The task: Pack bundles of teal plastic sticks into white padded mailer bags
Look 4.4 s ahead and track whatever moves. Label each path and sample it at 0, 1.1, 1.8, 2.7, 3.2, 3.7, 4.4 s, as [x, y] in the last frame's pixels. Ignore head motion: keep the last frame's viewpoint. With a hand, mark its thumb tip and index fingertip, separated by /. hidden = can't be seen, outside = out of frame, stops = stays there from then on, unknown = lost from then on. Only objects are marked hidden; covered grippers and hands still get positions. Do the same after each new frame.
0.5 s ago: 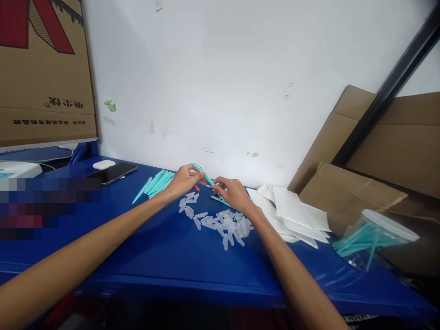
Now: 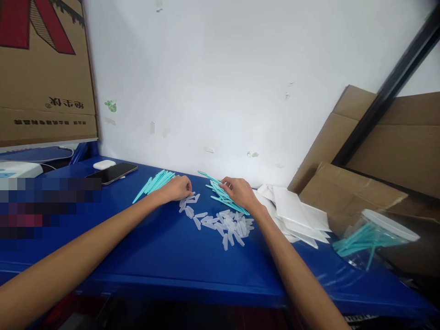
teal plastic stick: [212, 179] [214, 180] [215, 180] [229, 186] hidden hidden hidden
clear plastic cap: [190, 192] [197, 180] [203, 180] hidden hidden hidden hidden
left hand: [191, 195]/[190, 196] [197, 180]/[200, 181] [204, 181]/[206, 182] [196, 178]/[200, 180] [197, 180]/[201, 183] [186, 179]/[188, 180] [174, 188]/[176, 186]
right hand: [220, 185]/[220, 186] [227, 178]/[226, 184] [225, 177]/[223, 185] [234, 188]/[238, 192] [222, 200]/[226, 188] [225, 199]/[227, 189] [224, 188]/[225, 189]

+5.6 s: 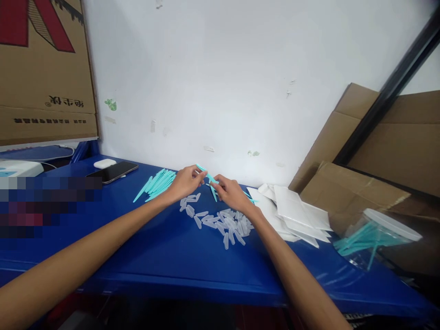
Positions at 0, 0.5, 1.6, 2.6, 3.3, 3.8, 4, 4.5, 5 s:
teal plastic stick: [208, 176] [214, 175] [214, 178] [213, 179] [214, 184] [213, 187] [223, 177] [231, 184] hidden
clear plastic cap: [198, 195] [201, 195] [197, 171] [201, 179] [206, 181] hidden hidden hidden hidden
left hand: [208, 175]/[204, 180] [204, 196]/[198, 200] [195, 172]/[198, 170] [201, 177]/[201, 181] [213, 183]/[204, 189] [210, 178]/[206, 186] [195, 175]/[192, 178] [182, 194]/[181, 193] [184, 188]/[184, 190]
right hand: [213, 184]/[211, 184] [222, 177]/[221, 185] [223, 178]/[223, 184] [220, 181]/[220, 181] [210, 186]/[210, 186] [210, 187]/[212, 189] [225, 179]/[228, 186] [235, 185]/[237, 188] [207, 196]/[207, 195]

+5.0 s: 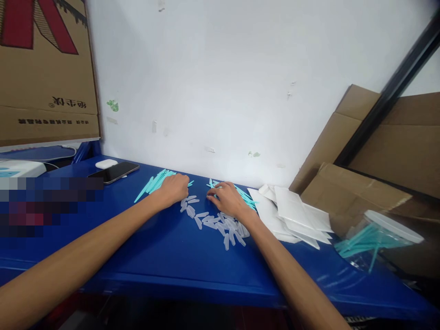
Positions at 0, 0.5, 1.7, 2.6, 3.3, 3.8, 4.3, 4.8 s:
teal plastic stick: [188, 183] [201, 176] [210, 176] [211, 179] [233, 186] hidden hidden hidden
teal plastic stick: hidden hidden hidden hidden hidden [191, 174] [214, 174] [212, 177]
clear plastic cap: [191, 197] [191, 197] [193, 170] [200, 174] hidden hidden hidden hidden
left hand: [185, 188]/[185, 190] [203, 171]/[197, 171] [196, 172]/[196, 171] [202, 172]/[201, 171] [181, 193]/[183, 195] [186, 182]/[187, 182] [209, 179]/[206, 182] [198, 202]/[193, 204]
right hand: [208, 196]/[207, 196] [202, 193]/[205, 184] [220, 183]/[219, 182] [220, 185]/[217, 185] [241, 186]/[241, 189] [228, 179]/[229, 185] [218, 185]/[217, 184] [221, 184]/[218, 183]

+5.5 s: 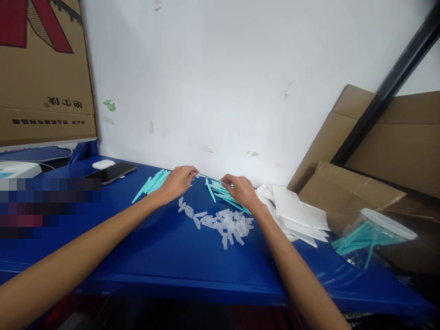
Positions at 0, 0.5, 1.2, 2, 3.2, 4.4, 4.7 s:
teal plastic stick: [212, 179] [211, 179] [211, 180] [204, 181] [229, 185] hidden hidden
teal plastic stick: hidden hidden hidden hidden [185, 186] [214, 176] [212, 179]
clear plastic cap: [181, 202] [181, 202] [181, 202] [181, 202] [181, 202] [183, 200] [192, 192]
left hand: [195, 174]/[198, 175] [198, 171]/[199, 179] [205, 173]/[201, 185] [208, 179]/[202, 185] [179, 190]/[181, 191] [182, 203]/[180, 202] [190, 196]/[188, 197]
right hand: [224, 184]/[221, 183] [223, 183]/[219, 182] [220, 184]/[215, 183] [212, 185]/[208, 185] [233, 186]/[235, 188] [217, 180]/[218, 181] [217, 180]/[217, 187]

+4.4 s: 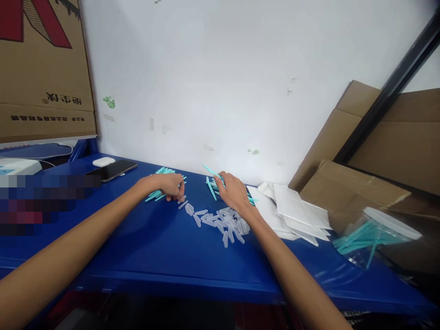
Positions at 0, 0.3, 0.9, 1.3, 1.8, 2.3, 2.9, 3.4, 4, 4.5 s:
teal plastic stick: [214, 174] [212, 176] [211, 180] [211, 178] [211, 180] [230, 177] [233, 183] hidden hidden hidden
teal plastic stick: hidden hidden hidden hidden hidden hidden hidden [191, 175] [206, 175] [212, 177]
clear plastic cap: [182, 198] [191, 190] [196, 175] [197, 172] [201, 177] hidden hidden hidden hidden hidden
clear plastic cap: [183, 204] [183, 204] [183, 204] [183, 204] [183, 204] [183, 204] [183, 204] [183, 204] [183, 204] [196, 200]
left hand: [182, 201]/[180, 200] [190, 194]/[188, 195] [196, 174]/[197, 176] [197, 172]/[197, 174] [206, 177]/[204, 178] [187, 182]/[186, 181] [182, 189]/[181, 186] [189, 179]/[192, 176] [205, 175]/[203, 174] [197, 203]/[194, 202]
right hand: [217, 177]/[218, 179] [217, 177]/[217, 185] [216, 182]/[216, 183] [217, 180]/[217, 182] [215, 181]/[213, 185] [232, 177]/[233, 177] [234, 184]/[237, 187] [213, 183]/[213, 186] [210, 185]/[212, 188] [218, 181]/[216, 182]

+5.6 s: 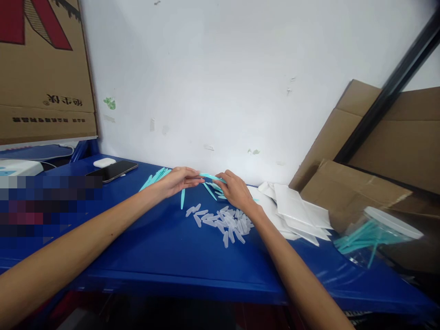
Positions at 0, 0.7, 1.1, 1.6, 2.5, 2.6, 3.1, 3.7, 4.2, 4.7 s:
teal plastic stick: [212, 178] [223, 177] [231, 182] hidden hidden hidden hidden hidden hidden hidden
teal plastic stick: [183, 198] [183, 198] [183, 198] [191, 180] [209, 173] [210, 173] [209, 177] [210, 178] stops
clear plastic cap: [196, 208] [196, 208] [196, 208] [196, 208] [196, 208] [196, 208] [204, 205] [197, 176] [203, 175] [201, 176]
left hand: [200, 173]/[199, 174] [195, 179]/[188, 183] [188, 191]/[183, 189] [186, 190]/[187, 192] [208, 195]/[205, 194] [201, 204]/[200, 200] [204, 207]/[202, 210] [200, 174]/[199, 175] [203, 174]/[199, 172] [207, 176]/[202, 177]
right hand: [216, 180]/[215, 180] [226, 179]/[225, 177] [236, 182]/[235, 183] [236, 179]/[234, 182] [216, 182]/[211, 174] [218, 181]/[212, 174] [215, 181]/[211, 179] [215, 181]/[214, 182] [214, 180]/[212, 185] [213, 182]/[210, 186]

